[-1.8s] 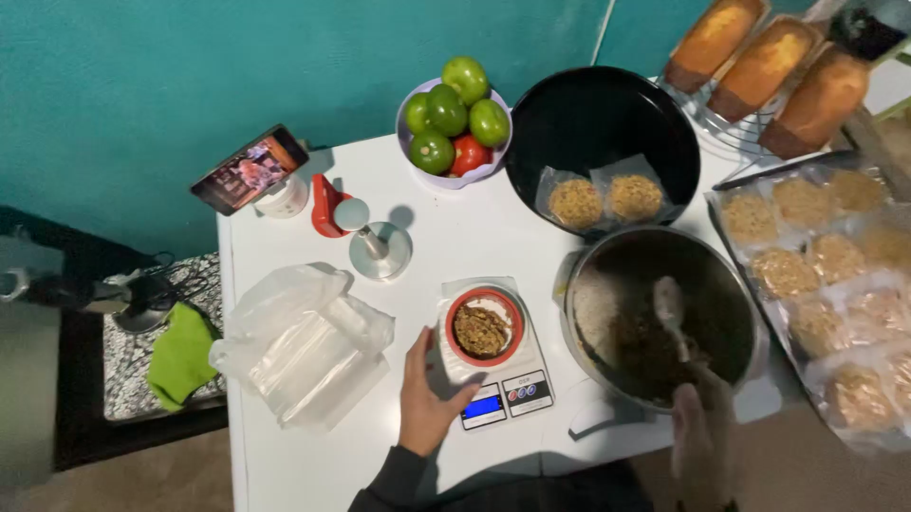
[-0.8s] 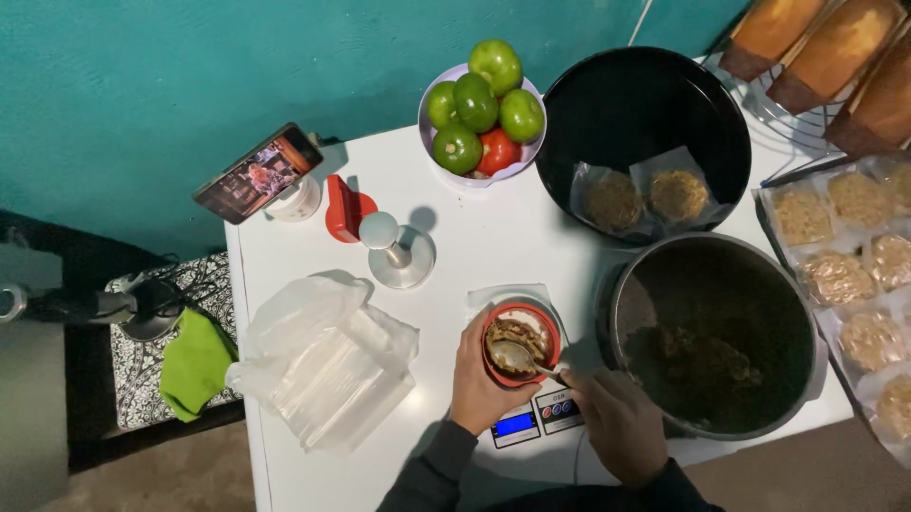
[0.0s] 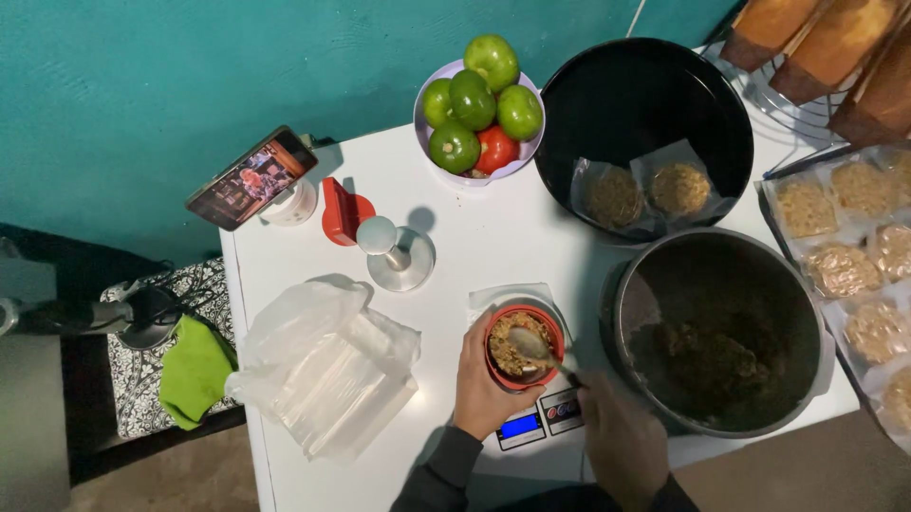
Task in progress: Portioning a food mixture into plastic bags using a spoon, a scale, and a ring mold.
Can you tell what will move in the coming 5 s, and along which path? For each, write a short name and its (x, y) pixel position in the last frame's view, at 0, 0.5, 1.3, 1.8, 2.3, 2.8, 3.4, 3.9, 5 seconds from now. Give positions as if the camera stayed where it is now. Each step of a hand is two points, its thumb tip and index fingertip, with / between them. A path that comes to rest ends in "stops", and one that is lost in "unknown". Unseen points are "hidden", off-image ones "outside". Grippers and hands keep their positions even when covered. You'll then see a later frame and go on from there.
metal spoon with black handle: (552, 363) (548, 358) (550, 362) (559, 342) (544, 328) (552, 343) (540, 308) (563, 341) (550, 369)
right hand: (582, 394)/(580, 375) (574, 393)/(576, 366) (564, 474)/(566, 451) (589, 325)/(571, 324) (572, 317)/(562, 309) (587, 336)/(569, 329) (546, 277)/(533, 291) (605, 359)/(584, 336) (598, 396)/(565, 365)

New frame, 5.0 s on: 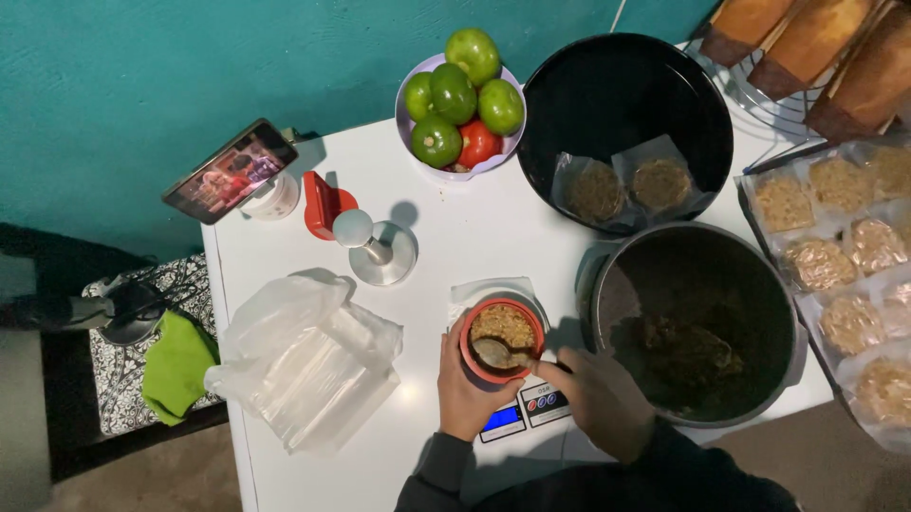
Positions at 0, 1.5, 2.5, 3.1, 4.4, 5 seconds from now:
metal spoon with black handle: (521, 361) (520, 326) hidden (525, 352) (538, 348) (621, 298)
right hand: (567, 386)/(536, 357) (557, 301)/(531, 310) (518, 313)/(515, 300) (540, 397)/(542, 363) (584, 374)/(560, 351) (687, 341)/(646, 305)

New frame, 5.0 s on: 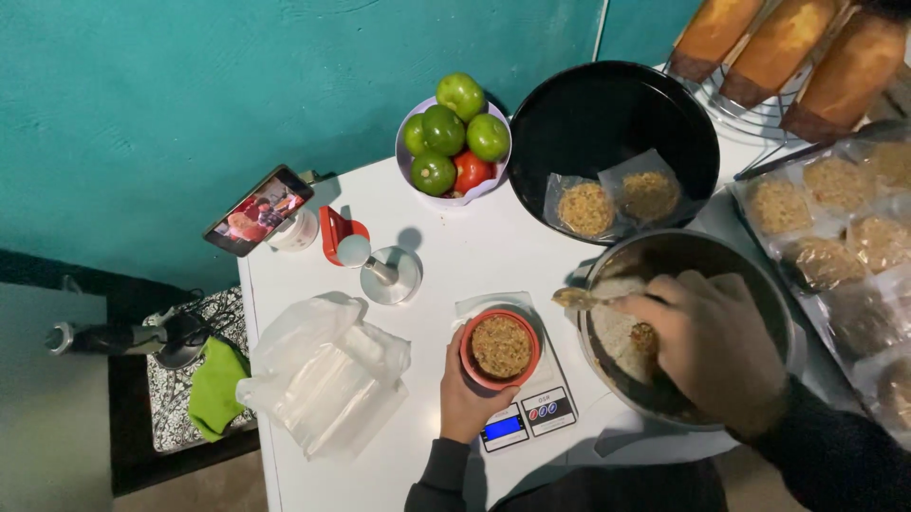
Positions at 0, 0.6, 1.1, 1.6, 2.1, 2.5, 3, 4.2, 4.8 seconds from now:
metal spoon with black handle: (598, 300) hidden hidden (734, 265) stops
red ring mold: (500, 348) (497, 351) (497, 351) (489, 358) (487, 349) (497, 272) (445, 263) (456, 265) (456, 265)
left hand: (518, 386)/(466, 325) (514, 401)/(433, 335) (498, 400)/(436, 345) (489, 394)/(436, 347) (488, 394)/(428, 349) (479, 403)/(416, 359) (422, 383)/(382, 354) (379, 447)/(374, 420) (363, 450)/(364, 422)

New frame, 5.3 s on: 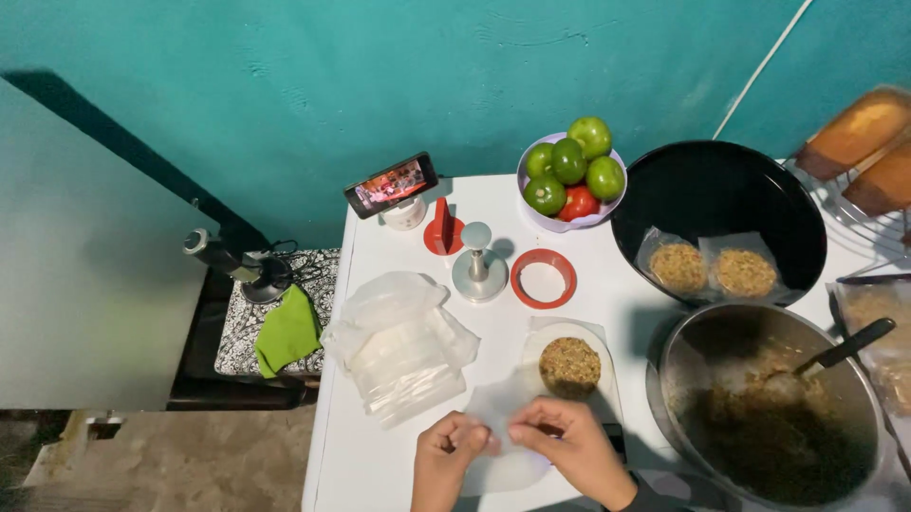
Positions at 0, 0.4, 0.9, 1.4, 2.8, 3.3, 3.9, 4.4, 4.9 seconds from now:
round patty on a plastic sheet: (569, 367) (569, 367) (569, 367) (569, 367) (569, 367) (573, 377) (578, 366) (742, 236) (757, 233)
clear plastic sheet: (501, 431) (528, 452) (543, 451) (571, 376) (573, 358) (571, 374) (578, 362) (741, 232) (757, 233)
left hand: (483, 433)/(485, 431) (519, 467)/(505, 431) outside/(545, 419) (547, 385)/(535, 374) (511, 356)/(508, 350) (539, 332)/(536, 338) (534, 323)/(526, 335) (692, 199)/(683, 210) (727, 199)/(719, 199)
right hand: (514, 438)/(511, 432) (555, 489)/(552, 452) (574, 500)/(571, 489) (596, 345)/(596, 330) (556, 391)/(582, 347) (610, 416)/(609, 422) (627, 405)/(621, 409) (804, 262)/(794, 277) (801, 262)/(795, 273)

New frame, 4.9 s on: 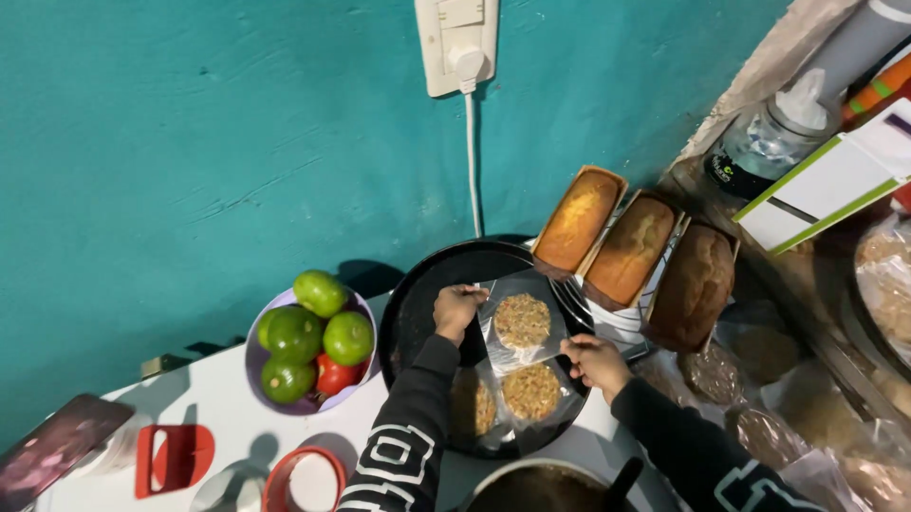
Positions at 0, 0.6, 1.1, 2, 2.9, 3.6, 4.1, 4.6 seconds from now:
round patty on a plastic sheet: (521, 321) (548, 315) (553, 315) (548, 316) (547, 328) stops
clear plastic sheet: (521, 321) (548, 313) (553, 313) (547, 311) (546, 324) stops
left hand: (484, 295)/(481, 294) (527, 271)/(514, 270) (538, 268)/(529, 267) (499, 307)/(493, 280) outside outside outside outside
right hand: (563, 342)/(564, 351) (576, 345)/(576, 357) (581, 349)/(576, 360) (551, 364)/(551, 315) unknown

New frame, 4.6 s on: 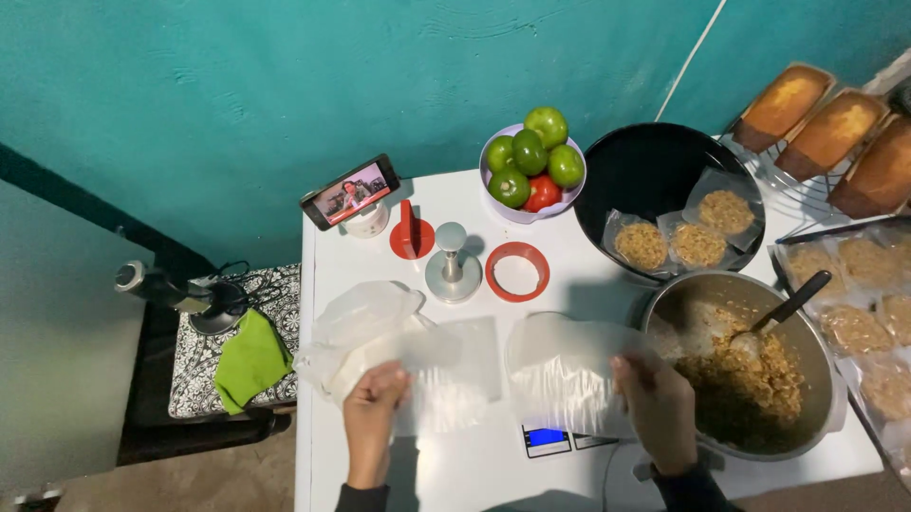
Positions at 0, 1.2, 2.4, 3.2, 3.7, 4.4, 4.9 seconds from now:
metal spoon with black handle: (780, 313) (780, 313) (780, 313) (764, 344) (750, 387) (747, 436) (712, 412)
red ring mold: (517, 272) (517, 272) (567, 350) stops
clear plastic sheet: (572, 375) (551, 351) (574, 353) stops
clear plastic sheet: (447, 375) (405, 362) stops
left hand: (403, 375)/(400, 367) (529, 405)/(530, 361) (588, 387)/(554, 305) (685, 502)/(678, 484) (684, 465)/(639, 403) (678, 463)/(640, 396) (669, 460)/(635, 394)
right hand: (614, 362)/(612, 362) (555, 353)/(567, 321) (644, 465)/(638, 423) (785, 346)/(794, 339) (776, 415)/(759, 400) (778, 442)/(767, 434) (744, 424)/(736, 416)

